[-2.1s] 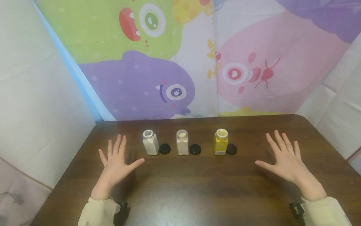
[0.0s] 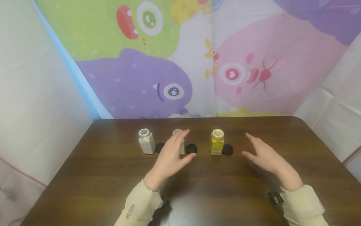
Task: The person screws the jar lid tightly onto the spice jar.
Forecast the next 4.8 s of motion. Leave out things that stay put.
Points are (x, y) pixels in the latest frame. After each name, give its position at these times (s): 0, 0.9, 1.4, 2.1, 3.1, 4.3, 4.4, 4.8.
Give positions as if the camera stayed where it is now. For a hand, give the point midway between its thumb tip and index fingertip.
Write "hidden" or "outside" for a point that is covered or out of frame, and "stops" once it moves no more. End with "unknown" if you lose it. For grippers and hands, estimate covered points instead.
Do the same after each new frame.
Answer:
black jar lid: (227, 150) (227, 150) (227, 150) (227, 148) (227, 147) (226, 129) (226, 127) (221, 129)
left hand: (190, 141) (203, 143) (207, 142) (209, 137) (215, 139) stops
right hand: (239, 141) (229, 139) (222, 142) (221, 143) (220, 146) (222, 127) (222, 126) (218, 127)

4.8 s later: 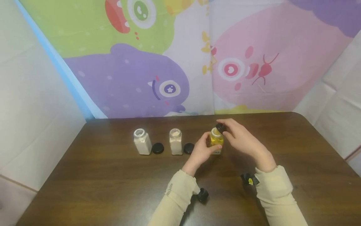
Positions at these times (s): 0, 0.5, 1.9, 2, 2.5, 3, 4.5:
right hand: (217, 126) (213, 128) stops

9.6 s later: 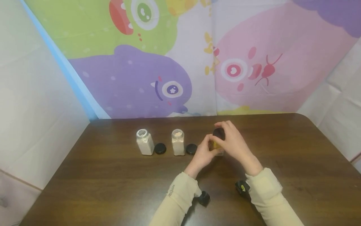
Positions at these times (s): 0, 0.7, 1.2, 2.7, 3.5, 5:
left hand: (217, 141) (216, 140) (217, 141) (201, 130) (172, 132) (177, 139)
right hand: (210, 130) (211, 132) (212, 131) (210, 129) (188, 135) (188, 150)

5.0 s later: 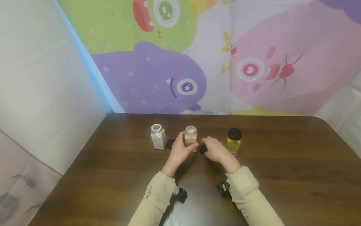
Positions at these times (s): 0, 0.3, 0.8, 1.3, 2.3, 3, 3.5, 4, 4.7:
black jar lid: (203, 148) (204, 145) (204, 132) (198, 125) (191, 128) stops
right hand: (200, 147) (201, 143) (200, 130) (194, 123) (186, 126) stops

